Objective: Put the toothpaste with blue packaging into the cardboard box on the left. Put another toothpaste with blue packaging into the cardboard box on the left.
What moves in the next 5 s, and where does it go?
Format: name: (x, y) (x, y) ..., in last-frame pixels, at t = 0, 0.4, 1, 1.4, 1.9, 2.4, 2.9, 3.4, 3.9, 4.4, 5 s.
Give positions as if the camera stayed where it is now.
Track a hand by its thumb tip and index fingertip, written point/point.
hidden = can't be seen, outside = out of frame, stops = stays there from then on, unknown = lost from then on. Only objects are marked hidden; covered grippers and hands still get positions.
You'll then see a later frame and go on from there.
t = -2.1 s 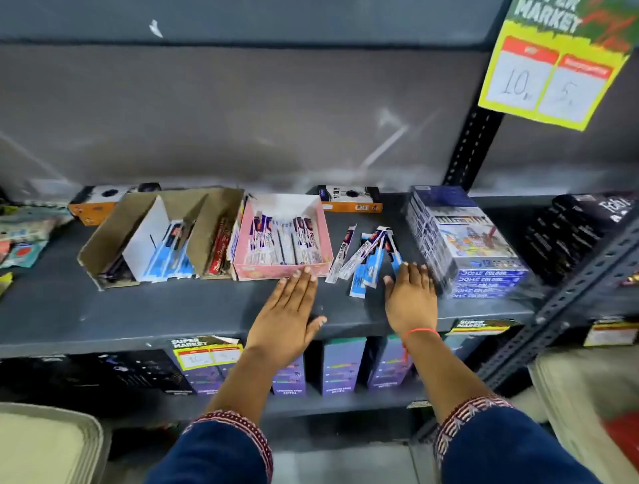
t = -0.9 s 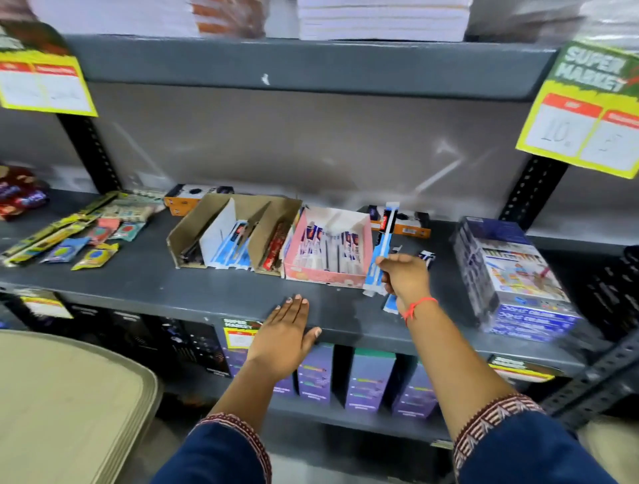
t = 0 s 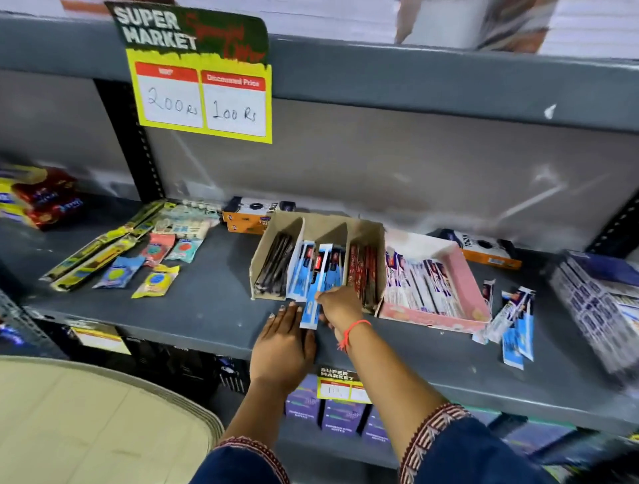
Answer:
blue toothpaste pack: (316, 285) (316, 264) (321, 267) (325, 273) (325, 273) (325, 273) (325, 273) (325, 273) (325, 273) hidden hidden
blue toothpaste pack: (525, 324) (525, 324) (525, 324) (525, 324) (525, 324) (527, 320) (540, 306) (484, 315) (391, 310) (317, 277) (321, 267)
left hand: (309, 331)/(299, 310) (307, 338)/(299, 328) (306, 339)/(297, 325) (308, 332)/(296, 302) (328, 332)/(297, 306) (414, 343)/(372, 316) (411, 345)/(373, 316) (412, 344)/(371, 315) (359, 345)/(326, 314) (278, 318)/(248, 294) (277, 313)/(246, 289)
right hand: (316, 296)/(322, 304) (315, 278)/(317, 276) (316, 270)/(321, 264) (355, 264)/(350, 245) (535, 333)/(545, 330) (537, 337)/(549, 332) (527, 332)/(553, 336) (481, 350)/(493, 353) (388, 337)/(397, 340) (316, 294)/(319, 287) (319, 285)/(321, 270)

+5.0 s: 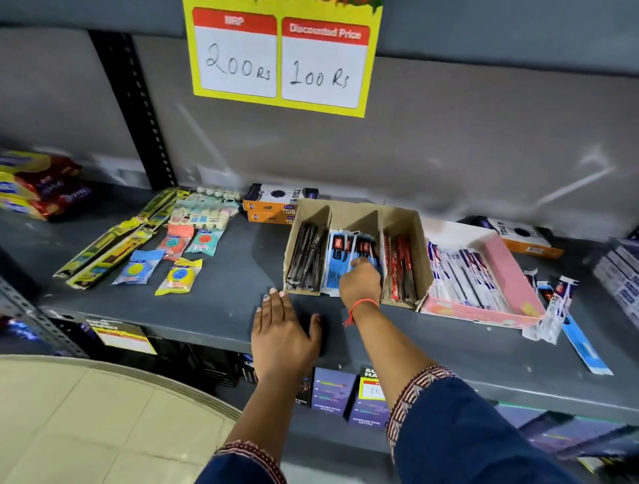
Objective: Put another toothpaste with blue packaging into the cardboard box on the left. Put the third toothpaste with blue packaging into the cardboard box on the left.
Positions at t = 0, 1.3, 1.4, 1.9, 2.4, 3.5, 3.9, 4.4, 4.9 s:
blue toothpaste pack: (576, 334) (576, 334) (577, 334) (580, 332) outside (488, 290) (479, 290) (408, 276) (351, 248)
left hand: (313, 310)/(277, 284) (435, 351)/(390, 317) (450, 351)/(403, 317) (457, 348)/(413, 315) (457, 348)/(415, 316) (459, 347)/(417, 312) (462, 347)/(417, 311) (355, 325)/(310, 304) (314, 312)/(273, 290)
right hand: (354, 278)/(355, 262) (551, 310)/(542, 305) (580, 326)/(569, 318) (585, 336)/(582, 331) outside/(638, 318) (484, 324)/(480, 317) (477, 322)/(469, 316) (408, 297)/(415, 289) (371, 257)/(357, 254)

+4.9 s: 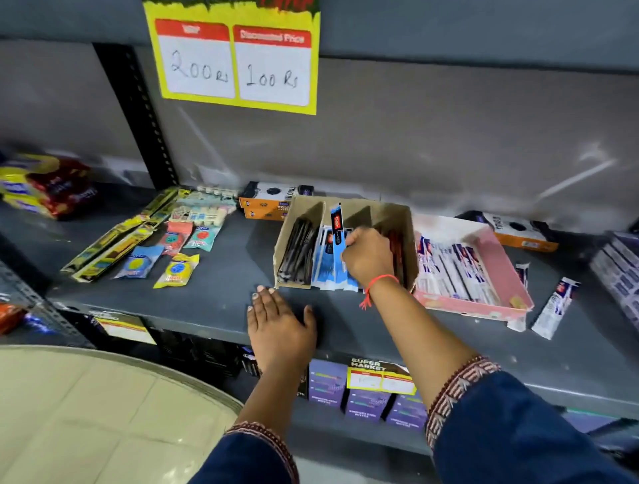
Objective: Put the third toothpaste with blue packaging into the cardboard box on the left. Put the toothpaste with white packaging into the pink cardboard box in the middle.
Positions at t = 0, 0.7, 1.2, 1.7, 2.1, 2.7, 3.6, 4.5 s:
blue toothpaste pack: (338, 242) (342, 256) (347, 259) stops
white toothpaste pack: (555, 308) (555, 308) (555, 308) (562, 306) (566, 307) (610, 271) (515, 293) (440, 263)
left hand: (303, 304)/(265, 283) (305, 305)/(266, 284) (314, 307)/(275, 290) (423, 325)/(379, 300) (425, 322)/(382, 298) (426, 322)/(382, 298) (427, 323)/(382, 299) (423, 321)/(384, 295)
right hand: (358, 251)/(345, 248) (352, 254)/(351, 252) (441, 259)/(436, 249) (558, 303)/(580, 302) (573, 310)/(580, 306) (585, 302)/(610, 293) (504, 327)/(522, 322) (440, 276)/(439, 269)

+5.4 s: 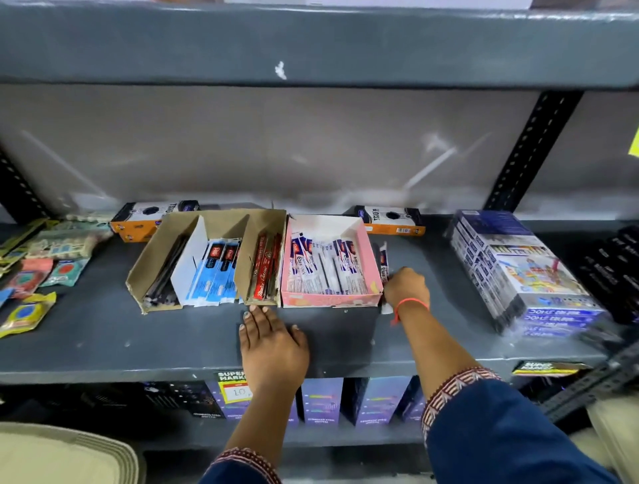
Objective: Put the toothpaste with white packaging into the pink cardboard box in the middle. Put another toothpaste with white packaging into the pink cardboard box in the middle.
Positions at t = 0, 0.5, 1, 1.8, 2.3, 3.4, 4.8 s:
white toothpaste pack: (384, 275) (407, 250) (373, 264) (375, 258) (356, 250) (340, 257) (340, 254)
right hand: (398, 281)/(397, 282) (397, 276)/(405, 271) (366, 302)/(369, 295) (378, 285)/(376, 276) (369, 263)/(364, 257) (330, 279)/(329, 270) (331, 275)/(330, 276)

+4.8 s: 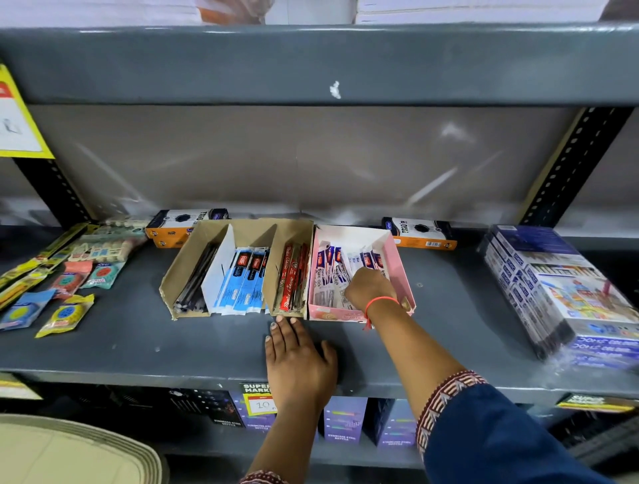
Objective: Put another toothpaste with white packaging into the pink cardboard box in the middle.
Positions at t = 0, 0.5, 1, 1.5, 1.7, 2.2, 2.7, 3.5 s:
right hand: (359, 288)/(358, 289) (358, 290)/(353, 292) (370, 286)/(373, 280) (371, 290)/(371, 294) (369, 283)/(370, 286) (375, 282)/(370, 272) (370, 288)/(368, 287) (340, 296)/(333, 263)

